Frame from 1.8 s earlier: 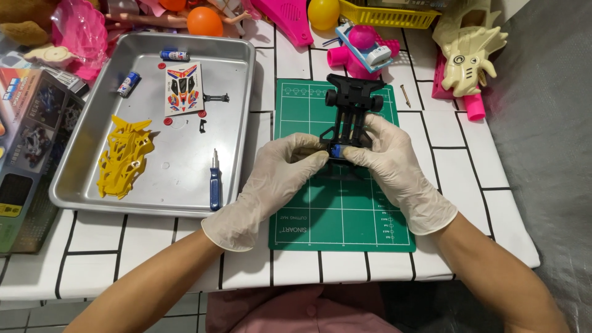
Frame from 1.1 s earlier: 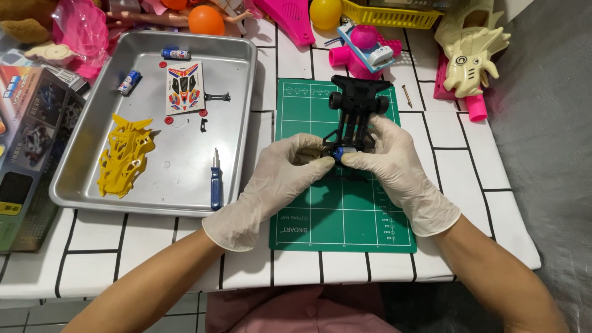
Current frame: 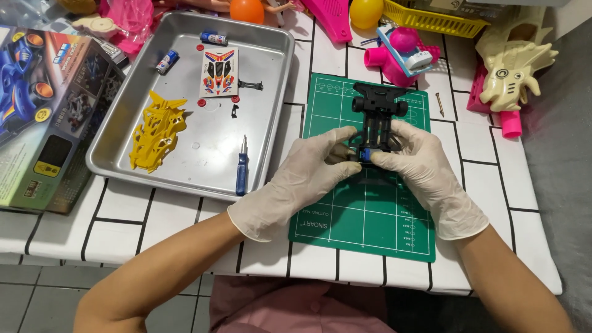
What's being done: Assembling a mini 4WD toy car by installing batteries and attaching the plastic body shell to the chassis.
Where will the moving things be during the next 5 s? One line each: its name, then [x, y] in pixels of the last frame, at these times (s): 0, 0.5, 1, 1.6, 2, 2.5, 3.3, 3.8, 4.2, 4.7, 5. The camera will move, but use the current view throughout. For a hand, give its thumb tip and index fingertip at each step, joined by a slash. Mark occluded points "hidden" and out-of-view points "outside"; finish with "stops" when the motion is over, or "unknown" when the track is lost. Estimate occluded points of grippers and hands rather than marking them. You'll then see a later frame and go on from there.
black toy car chassis: [375, 134] [375, 135] [371, 139] [369, 145] [368, 148] stops
blue and white AA battery: [166, 62] [166, 62] [166, 62] [173, 56] [174, 60] [224, 85] [353, 152] [371, 149] [382, 137] [373, 142] [371, 140]
left hand: [358, 167]/[353, 131] [360, 168]/[355, 134] [319, 122]/[326, 107] [186, 80]/[180, 69] [179, 79]/[181, 72] [171, 82]/[178, 75] [345, 154]/[352, 125] [360, 151]/[360, 129] [372, 190]/[365, 140] [370, 190]/[364, 145] [370, 192]/[363, 146]
right hand: [362, 159]/[368, 121] [361, 157]/[366, 123] [358, 159]/[366, 123] [369, 158]/[382, 131] [369, 159]/[381, 134] [404, 130]/[406, 116] [362, 164]/[372, 140] [382, 163]/[386, 146] [390, 146]/[390, 130] [381, 157]/[375, 141] [381, 155]/[373, 143]

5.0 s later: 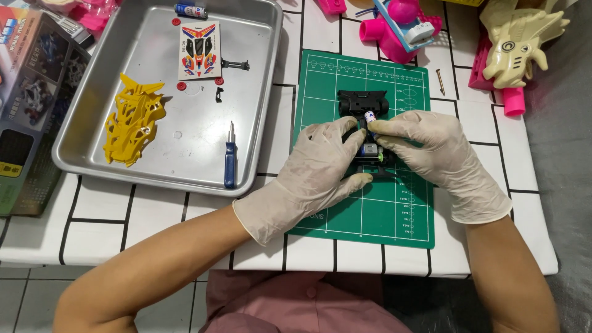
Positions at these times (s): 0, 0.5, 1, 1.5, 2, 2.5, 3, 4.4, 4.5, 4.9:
blue and white AA battery: [191, 11] [191, 11] [191, 11] hidden hidden hidden hidden [194, 12] [194, 12] [232, 39]
left hand: [370, 178]/[363, 129] [368, 181]/[366, 135] [364, 177]/[368, 139] [362, 177]/[364, 144] [365, 183]/[361, 146] [367, 184]/[362, 133] [367, 185]/[362, 135] unknown
right hand: [381, 138]/[373, 125] [376, 136]/[376, 125] [374, 133]/[375, 126] [375, 135]/[375, 130] [376, 142]/[373, 137] [377, 136]/[372, 130] [376, 133]/[369, 132] [392, 124]/[390, 115] [394, 124]/[391, 114] [399, 121]/[396, 110]

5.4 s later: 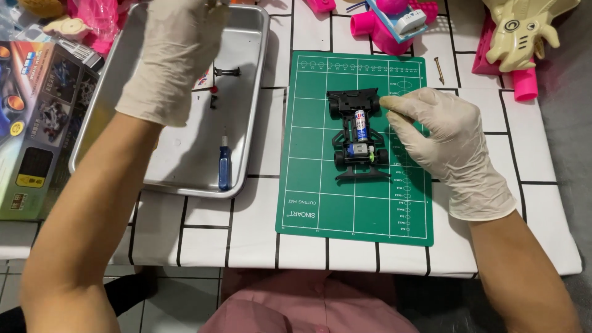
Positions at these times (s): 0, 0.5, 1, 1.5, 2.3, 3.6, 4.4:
blue and white AA battery: [272, 70] [335, 107] [351, 108] [366, 109] [350, 122] stops
right hand: [389, 110]/[383, 101] [387, 110]/[381, 99] [354, 141]/[360, 125] [372, 117]/[378, 108] [355, 130]/[354, 122] [365, 127]/[348, 129] [381, 141]/[352, 129]

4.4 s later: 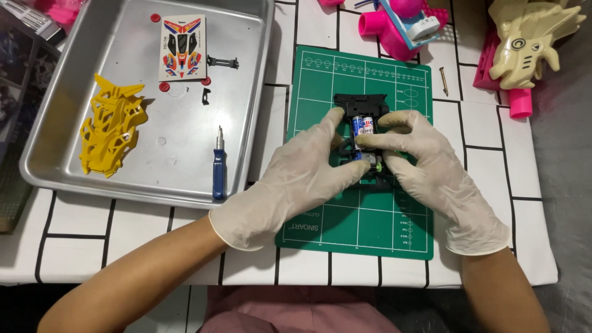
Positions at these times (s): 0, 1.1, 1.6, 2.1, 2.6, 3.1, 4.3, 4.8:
black toy car chassis: [362, 141] [356, 136] [347, 134] [337, 130] [337, 133] [336, 132] [362, 159] [362, 163]
blue and white AA battery: [368, 130] [363, 126] [355, 125] [344, 123] [345, 125] [344, 123] [369, 155] [369, 156]
blue and white AA battery: [358, 130] [350, 127] [340, 126] [330, 124] [330, 126] [330, 125] [357, 154] [358, 156]
left hand: [366, 165]/[351, 120] [368, 130]/[363, 127] [357, 125]/[354, 122] [345, 122]/[344, 114] [350, 123]/[347, 118] [359, 123]/[351, 123] [378, 164]/[370, 160] [378, 169]/[370, 167]
right hand: [390, 153]/[362, 138] [390, 162]/[360, 145] [392, 153]/[364, 138] [394, 138]/[408, 127] [389, 129]/[397, 127] [374, 148]/[380, 133] [380, 131]/[377, 112] [370, 141]/[375, 111]

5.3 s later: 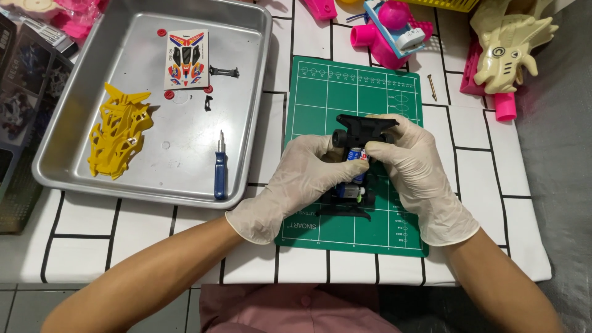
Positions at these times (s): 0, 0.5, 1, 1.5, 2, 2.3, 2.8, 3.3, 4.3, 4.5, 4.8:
black toy car chassis: [357, 166] [357, 165] [358, 167] [357, 167] [356, 168] [356, 167] [354, 168] [357, 168] [327, 122] [334, 129] [347, 140]
blue and white AA battery: [364, 160] [363, 159] [364, 162] [364, 161] [363, 164] [363, 163] [362, 164] [364, 165] [333, 119] [341, 126] [353, 137]
blue and white AA battery: [352, 159] [352, 158] [353, 161] [353, 159] [352, 161] [352, 161] [351, 161] [354, 161] [321, 121] [328, 127] [341, 136]
left hand: [377, 169]/[369, 169] [373, 168]/[365, 168] [368, 168]/[359, 170] [369, 168]/[360, 172] [370, 170]/[361, 172] [370, 168]/[362, 171] [368, 169]/[362, 168] [371, 170]/[366, 166] [347, 112]/[339, 110] [356, 123]/[348, 119] [366, 135]/[358, 130]
right hand: [361, 147]/[366, 122] [361, 145]/[368, 119] [361, 148]/[368, 122] [362, 149]/[368, 124] [359, 147]/[365, 125] [358, 148]/[365, 126] [357, 148]/[364, 127] [360, 147]/[369, 118] [364, 136]/[364, 113] [364, 135]/[372, 103] [374, 133]/[384, 95]

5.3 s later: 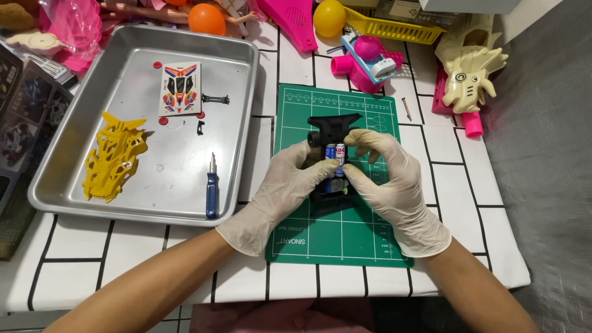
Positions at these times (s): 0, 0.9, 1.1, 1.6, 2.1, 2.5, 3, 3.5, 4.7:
black toy car chassis: [333, 164] [337, 171] [337, 171] [337, 173] [336, 170] [335, 170] [332, 179] [332, 179] [349, 181]
blue and white AA battery: [339, 158] [347, 167] [345, 165] [348, 167] [346, 174] [348, 172] hidden hidden hidden
blue and white AA battery: [330, 157] [336, 168] [336, 168] [336, 172] [339, 169] [343, 162] [334, 159] [332, 163] hidden
left hand: [350, 159]/[344, 154] [340, 156]/[345, 156] [339, 153]/[348, 154] [334, 153]/[345, 155] [331, 148]/[339, 162] [327, 154]/[321, 130] [346, 168]/[342, 149] [342, 168]/[339, 163] [194, 98]/[149, 85]
right hand: [341, 165]/[353, 134] [345, 164]/[346, 137] [339, 167]/[344, 146] [345, 165]/[340, 148] [341, 165]/[350, 153] [347, 160]/[356, 148] [341, 160]/[352, 148] [338, 163]/[350, 147] [367, 141]/[363, 132]

